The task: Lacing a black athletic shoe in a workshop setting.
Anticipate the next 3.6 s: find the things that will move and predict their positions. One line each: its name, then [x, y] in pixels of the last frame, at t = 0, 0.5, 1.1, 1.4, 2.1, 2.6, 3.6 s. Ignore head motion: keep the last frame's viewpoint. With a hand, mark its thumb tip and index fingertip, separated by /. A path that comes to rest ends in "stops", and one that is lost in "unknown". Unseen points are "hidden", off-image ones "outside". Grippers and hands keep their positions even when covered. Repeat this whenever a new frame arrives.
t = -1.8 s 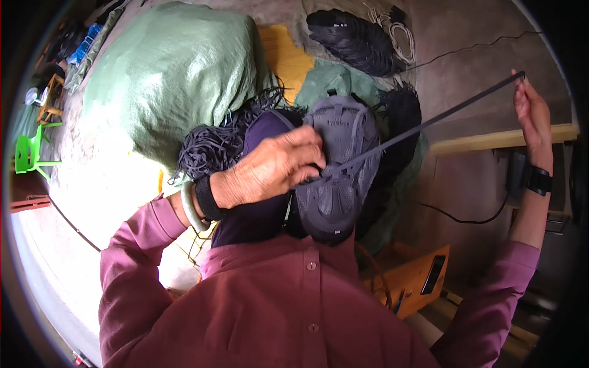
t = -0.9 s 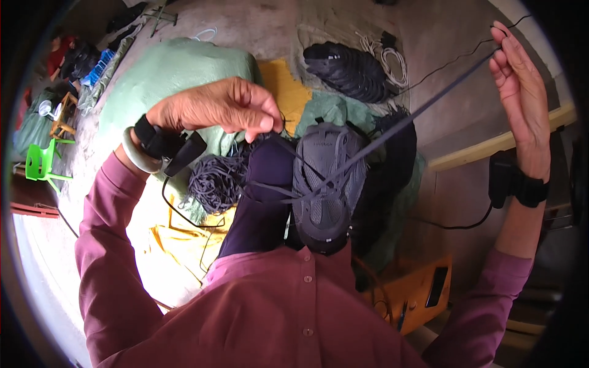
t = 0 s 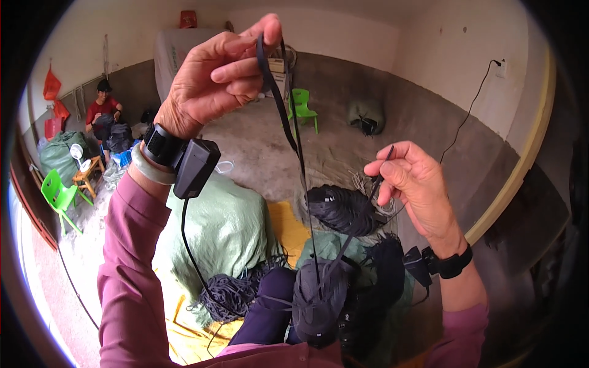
black flat shoelace: [304, 179] [254, 141] [338, 234] [343, 244] [349, 231] [348, 232] [324, 281]
left hand: [240, 38]/[274, 20] outside [350, 208]/[352, 217] [347, 227]/[350, 239] [352, 231]/[347, 251] [351, 233]/[348, 254] [323, 253]/[323, 267]
right hand: [385, 162]/[379, 157] [384, 166]/[378, 162] [353, 217]/[353, 209] [354, 227]/[360, 225] [354, 225]/[341, 218] [353, 226]/[337, 226] [374, 256]/[377, 247]

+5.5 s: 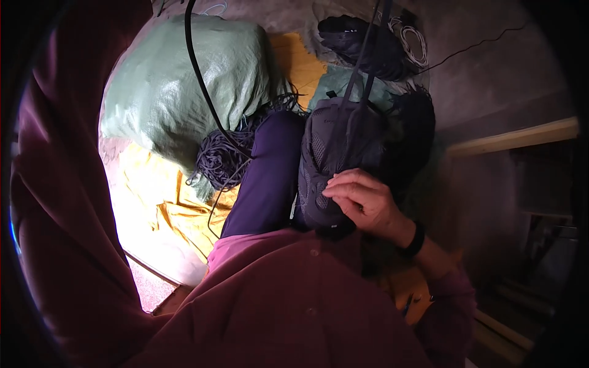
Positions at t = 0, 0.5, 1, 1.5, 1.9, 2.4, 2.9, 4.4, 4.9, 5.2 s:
black athletic shoe: [337, 161] [330, 165] [328, 174] [332, 170] [330, 172] [333, 169] [332, 169] [335, 165] stops
black flat shoelace: [352, 101] [351, 100] [324, 134] [327, 149] [325, 159] [328, 152] [327, 174] [332, 176] stops
right hand: [335, 197]/[328, 192] [331, 165]/[332, 152] [326, 160]/[331, 161] [330, 154]/[332, 154] [330, 153]/[331, 154] [330, 152]/[331, 154] [333, 150]/[334, 155] [349, 173]/[350, 167] [355, 178]/[358, 171] [356, 171]/[357, 166]

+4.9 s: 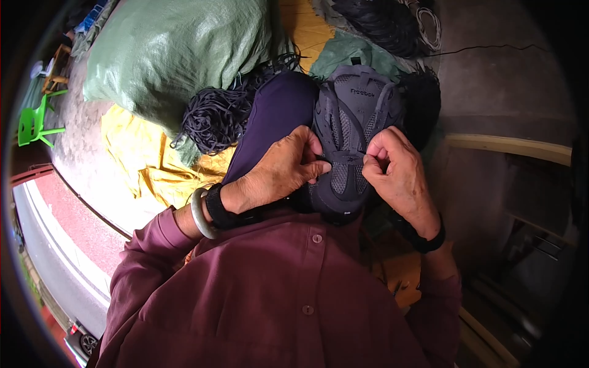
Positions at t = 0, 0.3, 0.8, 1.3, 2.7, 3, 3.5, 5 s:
black athletic shoe: [350, 142] [351, 142] [351, 144] [346, 143] [340, 148] [339, 147] [362, 148] [362, 148]
black flat shoelace: [344, 155] [347, 154] [353, 139] [352, 138] [331, 108] [330, 106] [323, 110] [426, 49]
left hand: [324, 167]/[314, 153] [324, 166]/[313, 153] [330, 190]/[335, 172] [355, 217]/[370, 201] [315, 99]/[320, 84] [315, 101]/[315, 90] [286, 105]/[284, 93] [368, 145]/[366, 117]
right hand: [368, 160]/[373, 153] [370, 153]/[373, 147] [362, 131]/[373, 130] [359, 130]/[368, 129] [339, 135]/[347, 124] [334, 131]/[347, 123] [347, 122]/[351, 108] unknown

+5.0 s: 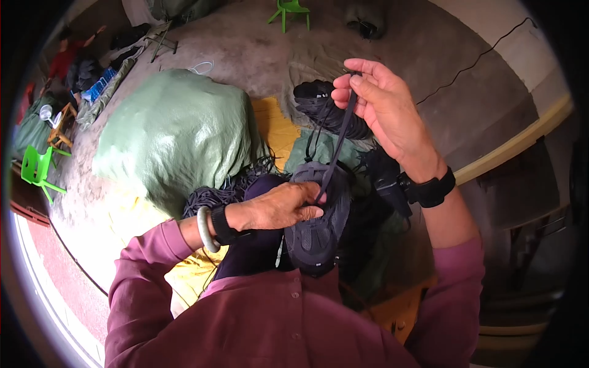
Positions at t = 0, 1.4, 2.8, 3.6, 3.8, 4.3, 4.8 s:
black flat shoelace: [339, 143] [340, 115] outside outside outside outside [455, 33]
left hand: [321, 211]/[319, 195] [363, 37]/[351, 62] unknown
right hand: [355, 75]/[346, 63] [374, 97]/[362, 96] outside outside outside unknown

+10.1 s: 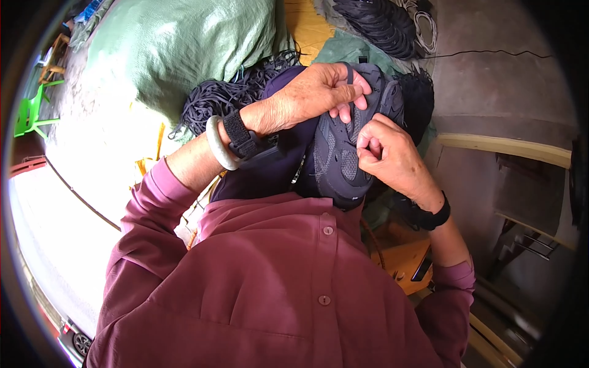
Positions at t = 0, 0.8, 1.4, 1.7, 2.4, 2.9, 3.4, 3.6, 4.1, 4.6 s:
black athletic shoe: [348, 140] [361, 137] [363, 138] stops
black flat shoelace: [352, 106] [347, 114] [347, 115] [350, 115] [352, 115] [360, 105] [361, 104] [355, 105] [365, 110] [365, 113]
left hand: [364, 91]/[368, 94] [359, 92]/[360, 95] [359, 92]/[360, 95] [360, 91]/[361, 95] [359, 99]/[362, 97] [358, 101]/[359, 92] [357, 93]/[359, 91] [362, 86]/[360, 91] [386, 95]/[389, 100] [350, 116]/[360, 102]
right hand: [363, 152]/[367, 146] [369, 145]/[371, 140] [371, 148]/[375, 142] [378, 136]/[377, 132] [370, 124]/[379, 126] [366, 110]/[374, 112] [365, 115]/[370, 115] [362, 117]/[368, 114] [372, 116]/[372, 112] [369, 115]/[371, 116]

